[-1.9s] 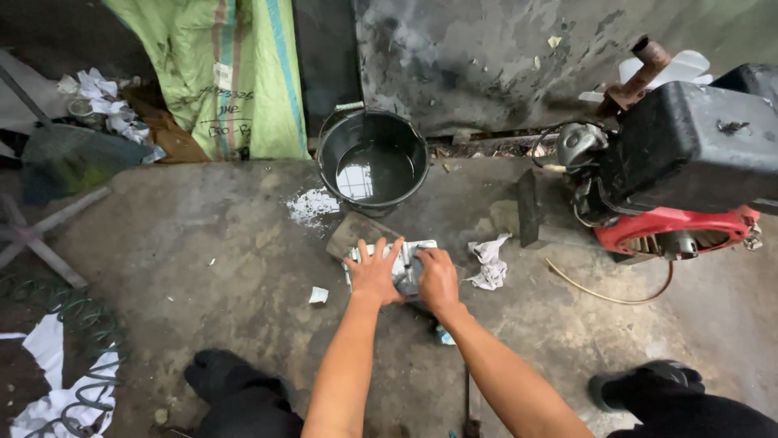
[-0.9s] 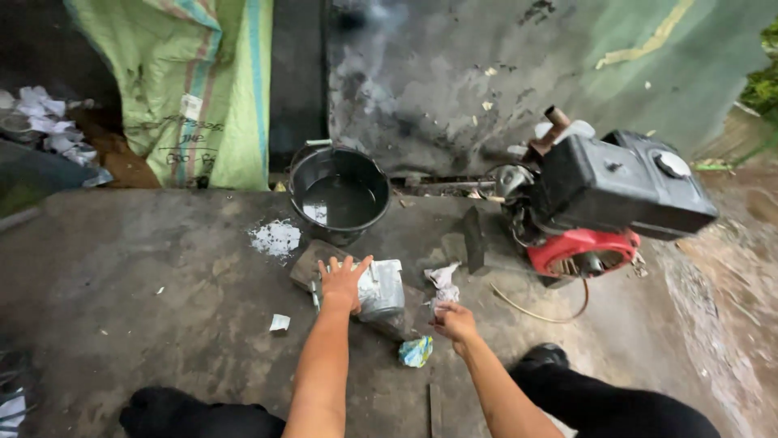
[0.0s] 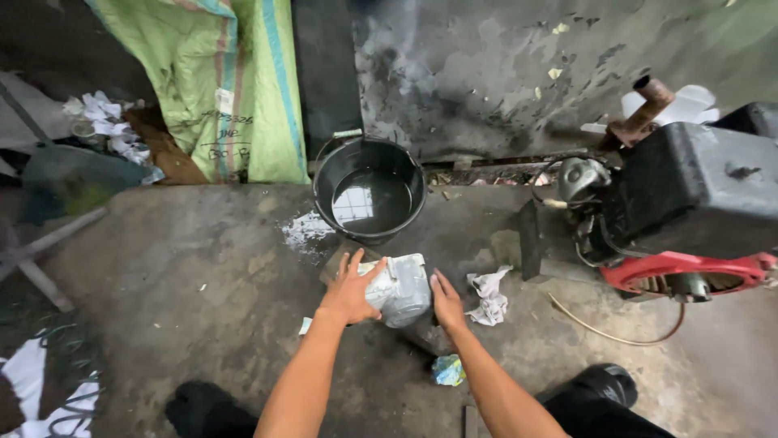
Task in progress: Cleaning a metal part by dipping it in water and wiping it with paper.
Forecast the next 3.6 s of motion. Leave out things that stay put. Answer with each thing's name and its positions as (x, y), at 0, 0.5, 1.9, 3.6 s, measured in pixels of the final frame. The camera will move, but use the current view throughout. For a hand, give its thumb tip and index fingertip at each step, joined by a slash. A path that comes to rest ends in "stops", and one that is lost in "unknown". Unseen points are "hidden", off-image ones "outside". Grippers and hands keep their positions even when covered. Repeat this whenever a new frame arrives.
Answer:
silver metal engine cover: (393, 290) (380, 286) (317, 143) (309, 156)
left hand: (379, 320)/(384, 262) (369, 304)/(329, 257) (330, 163)/(272, 142) (321, 184)/(273, 149)
right hand: (433, 275)/(434, 270) (423, 266)/(415, 265) (392, 201)/(392, 207) (399, 189)/(394, 198)

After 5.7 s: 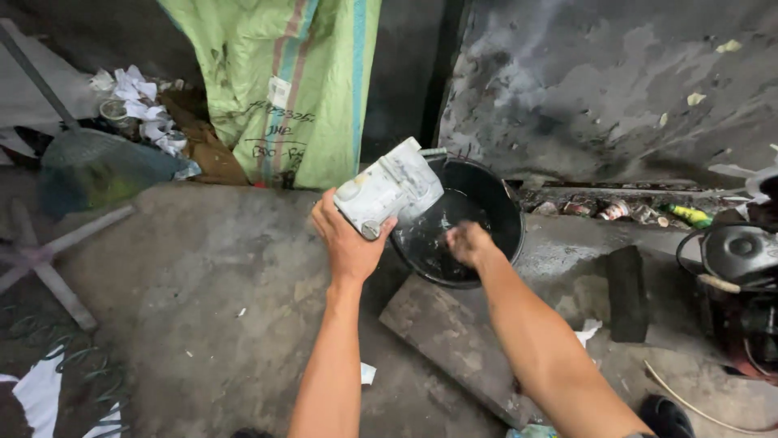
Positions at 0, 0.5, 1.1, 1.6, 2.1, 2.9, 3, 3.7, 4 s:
silver metal engine cover: (390, 190) (379, 189) (379, 184) (380, 186) (387, 179) (380, 175) (377, 175) (365, 180) (361, 187)
left hand: (392, 227)/(332, 191) (387, 224)/(324, 190) (386, 220)/(323, 185) (392, 221)/(331, 185) (396, 216)/(332, 183) (389, 208)/(322, 188) (387, 210)/(320, 189) (372, 214)/(309, 200) (367, 224)/(306, 208)
right hand: (461, 224)/(453, 235) (425, 185)/(423, 176) (450, 209)/(450, 230) (419, 175)/(417, 155) (447, 224)/(451, 224) (453, 222)/(451, 226) (463, 240)/(468, 244) (454, 203)/(452, 206) (463, 225)/(460, 234)

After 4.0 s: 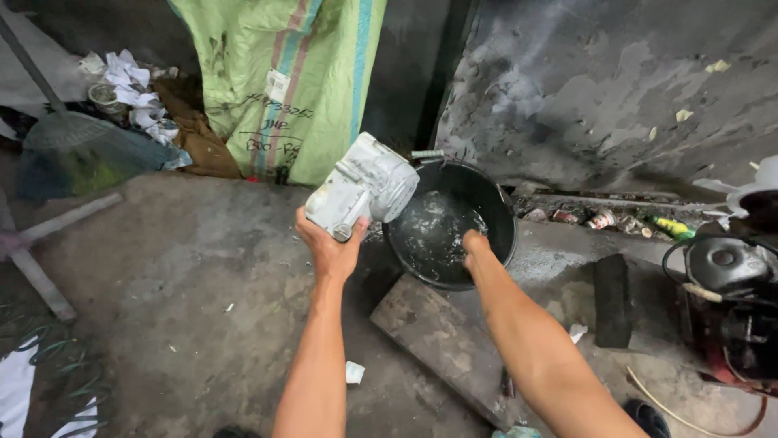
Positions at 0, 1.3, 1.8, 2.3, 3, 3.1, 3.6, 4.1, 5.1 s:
silver metal engine cover: (361, 187) (351, 193) (361, 181) (395, 205) (480, 272) (497, 295) (483, 381) (482, 375) (493, 377)
left hand: (366, 224)/(305, 206) (334, 196)/(284, 203) (353, 215)/(297, 188) (394, 235)/(341, 186) (459, 302)/(408, 242) (477, 326)/(427, 261) (481, 431)/(436, 362) (481, 419)/(464, 353) (500, 431)/(490, 345)
right hand: (459, 229)/(455, 239) (459, 241)/(457, 243) (437, 170)/(423, 162) (469, 236)/(469, 228) (519, 313)/(550, 263) (536, 339)/(568, 291) (516, 399)/(525, 364) (508, 390)/(517, 361) (498, 399)/(514, 386)

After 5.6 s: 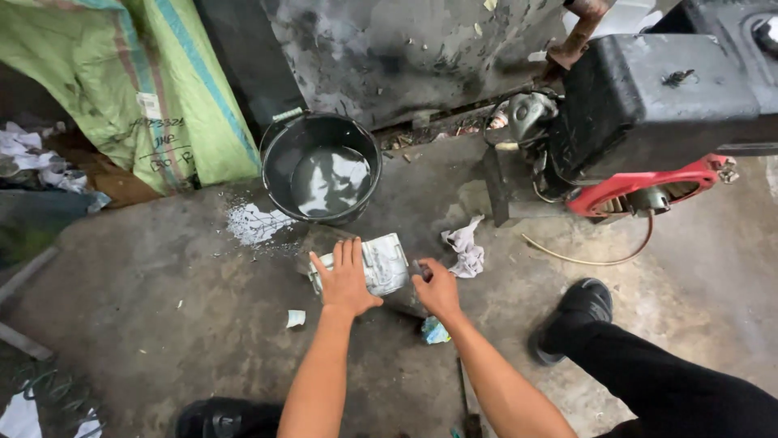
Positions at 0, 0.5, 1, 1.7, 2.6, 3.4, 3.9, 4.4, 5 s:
small dark piece of sandpaper: (422, 270) (419, 264) (358, 188) hidden hidden hidden (318, 172) (408, 217) (401, 253)
left hand: (379, 304)/(357, 242) (381, 303)/(354, 242) (374, 294)/(348, 237) (381, 290)/(348, 231) (385, 288)/(352, 231) (383, 283)/(349, 226) (384, 279)/(352, 222) (385, 285)/(355, 227) (389, 286)/(357, 227)
right hand: (416, 278)/(418, 265) (413, 272)/(418, 257) (361, 180)/(354, 177) (348, 193)/(345, 187) (350, 193)/(350, 182) (336, 191)/(342, 192) (317, 165)/(309, 165) (402, 205)/(398, 203) (408, 257)/(395, 248)

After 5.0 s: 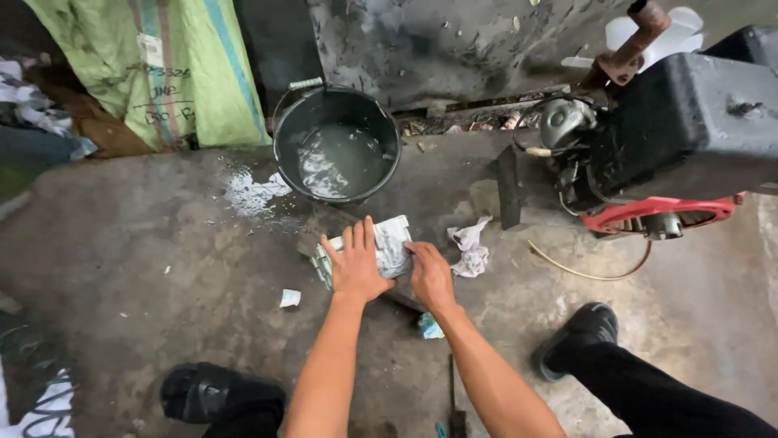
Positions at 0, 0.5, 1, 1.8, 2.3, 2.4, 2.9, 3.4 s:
silver metal engine cover: (366, 253) (368, 253) (372, 257) (383, 255) (387, 269) (385, 270) (384, 277) (382, 281)
small dark piece of sandpaper: (407, 253) (400, 260) (406, 259) (415, 258) (412, 249) (408, 252) (404, 270) hidden
left hand: (392, 286)/(367, 221) (390, 284)/(368, 224) (392, 287)/(374, 229) (406, 281)/(368, 237) (370, 253)/(361, 266) (368, 256)/(359, 272) (365, 257)/(356, 275) (375, 253)/(359, 268)
right hand: (415, 258)/(402, 247) (415, 269)/(401, 258) (419, 268)/(407, 255) (422, 265)/(413, 252) (420, 261)/(409, 249) (418, 263)/(406, 253) (417, 283)/(402, 273) (414, 285)/(402, 262)

